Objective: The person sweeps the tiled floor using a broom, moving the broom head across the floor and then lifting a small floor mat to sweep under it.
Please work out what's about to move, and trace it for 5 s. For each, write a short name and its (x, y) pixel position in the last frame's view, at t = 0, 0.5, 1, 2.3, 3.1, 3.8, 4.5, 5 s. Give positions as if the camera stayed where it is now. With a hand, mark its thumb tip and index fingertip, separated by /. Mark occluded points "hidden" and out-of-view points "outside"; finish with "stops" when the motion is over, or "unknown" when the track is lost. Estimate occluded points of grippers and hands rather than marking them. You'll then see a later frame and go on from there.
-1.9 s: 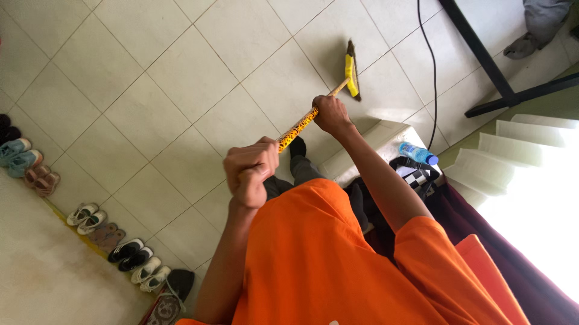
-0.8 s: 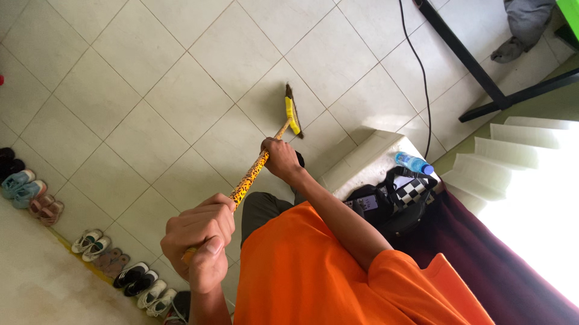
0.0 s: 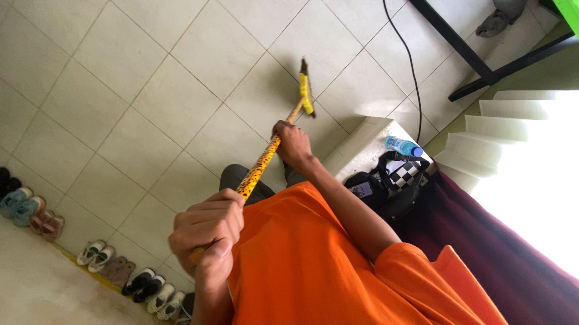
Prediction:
yellow broom with leopard-print handle: (273, 145) (310, 140) (317, 148) (367, 169) (404, 204) (410, 210) (412, 215) (438, 238)
left hand: (233, 240)/(221, 246) (279, 210)/(267, 215) (305, 220)/(287, 223) (428, 297)/(405, 285) (474, 247)/(439, 260) (470, 280)/(440, 282) (490, 314)/(452, 312) outside
right hand: (275, 138)/(276, 135) (305, 132)/(307, 129) (299, 136)/(301, 132) (322, 151)/(323, 145) (368, 182)/(374, 175) (374, 172)/(378, 170) (374, 170)/(375, 168) (389, 188)/(394, 182)

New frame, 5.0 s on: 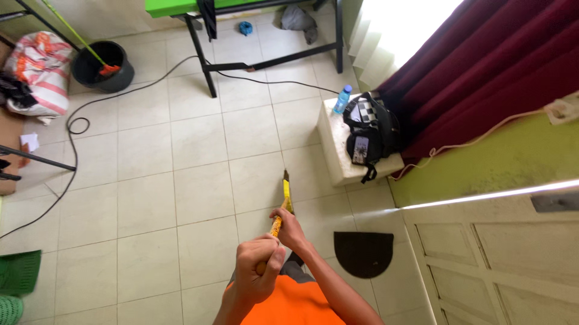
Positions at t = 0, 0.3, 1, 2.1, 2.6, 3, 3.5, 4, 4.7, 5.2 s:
yellow broom with leopard-print handle: (277, 224) (287, 227) (291, 238) (327, 247) (330, 249) (337, 249) (354, 249) (362, 259) (340, 262) (323, 263)
left hand: (280, 248)/(266, 266) (296, 269)/(276, 282) (279, 295)/(269, 307) (301, 305)/(283, 311) (307, 302)/(289, 310) (317, 298)/(301, 305) (351, 280)/(341, 289) (367, 288)/(363, 295) (346, 289)/(331, 299) (337, 290)/(323, 307)
right hand: (275, 222)/(273, 216) (285, 224)/(282, 217) (288, 235)/(286, 225) (318, 239)/(317, 233) (322, 238)/(321, 234) (327, 239)/(327, 235) (349, 240)/(347, 236) (355, 253)/(354, 244) (332, 254)/(328, 248) (312, 258)/(307, 252)

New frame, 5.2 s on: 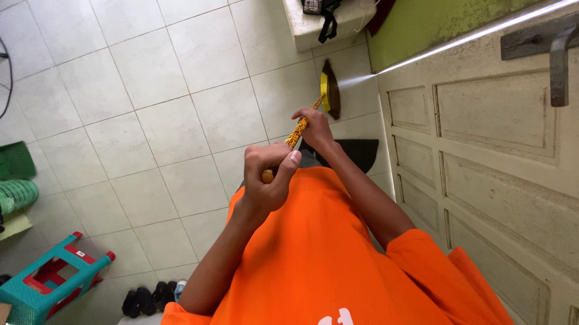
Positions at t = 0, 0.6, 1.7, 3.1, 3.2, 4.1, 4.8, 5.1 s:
yellow broom with leopard-print handle: (301, 125) (291, 131) (321, 102) (266, 130) (266, 130) (334, 128) (298, 121) (282, 119)
left hand: (294, 151)/(278, 172) (273, 177)/(259, 197) (303, 106)/(296, 127) (250, 152)/(238, 174) (247, 160)/(232, 184) (316, 148)/(299, 163) (293, 146)/(275, 166) (289, 148)/(269, 168)
right hand: (302, 124)/(295, 117) (292, 131)/(290, 128) (326, 105)/(320, 101) (272, 133)/(267, 132) (273, 132)/(267, 131) (332, 128)/(329, 127) (295, 121)/(289, 121) (279, 118)/(275, 120)

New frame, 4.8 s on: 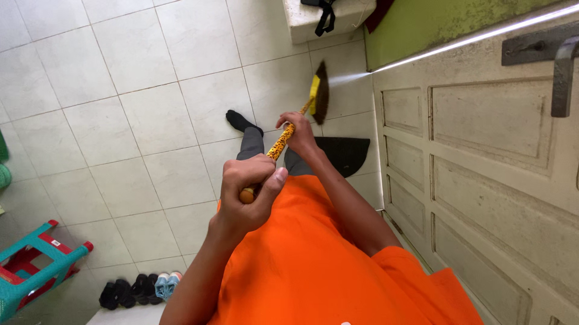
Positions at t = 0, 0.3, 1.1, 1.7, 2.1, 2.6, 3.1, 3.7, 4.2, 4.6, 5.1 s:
yellow broom with leopard-print handle: (289, 131) (272, 128) (272, 130) (353, 110) (356, 109) (343, 102) (345, 70) (340, 63) (332, 77) (306, 102) (298, 117)
left hand: (281, 170)/(260, 190) (277, 171)/(254, 192) (229, 210)/(214, 229) (330, 142)/(309, 161) (343, 134)/(322, 149) (345, 136)/(323, 154) (323, 99)/(303, 118) (336, 62)/(319, 92) (329, 89)/(318, 111) (301, 121)/(289, 145) (268, 147)/(255, 165)
right hand: (286, 125)/(280, 125) (269, 121)/(265, 123) (270, 127)/(267, 125) (343, 113)/(343, 112) (347, 110)/(344, 110) (331, 105)/(327, 104) (338, 77)/(335, 77) (334, 71)/(328, 66) (324, 81)/(319, 80) (299, 108)/(295, 104) (290, 112)/(296, 107)

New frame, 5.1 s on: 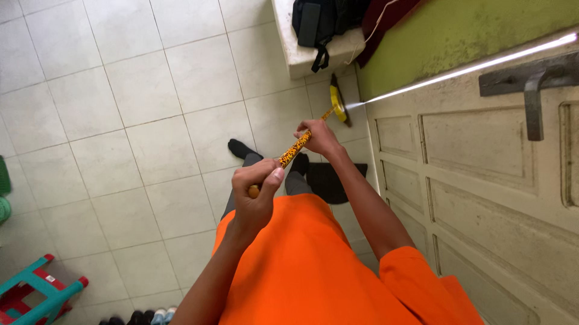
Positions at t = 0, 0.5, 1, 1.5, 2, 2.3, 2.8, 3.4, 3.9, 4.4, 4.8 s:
yellow broom with leopard-print handle: (303, 140) (289, 142) (286, 147) (322, 149) (338, 148) (326, 146) (311, 142) (314, 141) (333, 147) (340, 173) (332, 185)
left hand: (279, 168)/(267, 185) (274, 180)/(262, 201) (265, 210)/(247, 227) (304, 206)/(282, 221) (326, 189)/(302, 200) (318, 188)/(294, 202) (313, 196)/(287, 209) (308, 202)/(293, 219) (328, 236)/(294, 236) (336, 299)/(316, 277) (293, 310)/(271, 278)
right hand: (294, 135)/(299, 131) (278, 133)/(280, 130) (275, 137)/(286, 144) (311, 138)/(321, 144) (328, 137)/(337, 144) (315, 136)/(324, 143) (297, 132)/(306, 138) (294, 132)/(306, 131) (317, 134)/(317, 129) (318, 155)/(321, 155) (315, 161)/(319, 162)

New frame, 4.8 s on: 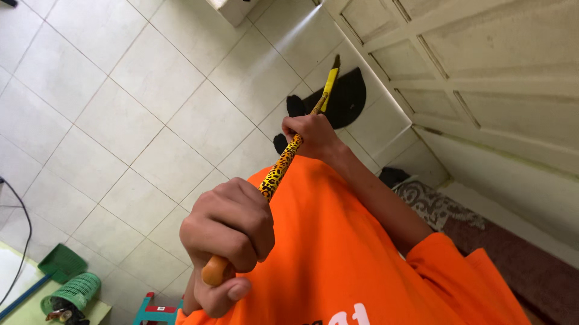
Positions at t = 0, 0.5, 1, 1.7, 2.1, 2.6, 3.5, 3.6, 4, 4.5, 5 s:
yellow broom with leopard-print handle: (294, 145) (288, 168) (310, 171) (335, 161) (330, 151) (319, 145) (330, 149) (332, 147) (319, 143) (306, 146) (326, 141)
left hand: (246, 284)/(231, 262) (230, 272)/(217, 269) (258, 281)/(238, 269) (293, 218)/(277, 214) (322, 193)/(298, 200) (314, 206)/(290, 213) (318, 200)/(298, 205) (321, 200)/(298, 202) (316, 203)/(292, 208) (300, 226)/(276, 237) (315, 193)/(301, 202)
right hand: (289, 133)/(292, 132) (291, 151)/(294, 150) (302, 138)/(314, 156) (324, 135)/(332, 152) (318, 130)/(327, 142) (303, 121)/(304, 123) (319, 126)/(326, 139) (320, 125)/(326, 138) (304, 120)/(311, 132) (291, 121)/(300, 132) (316, 121)/(324, 130)

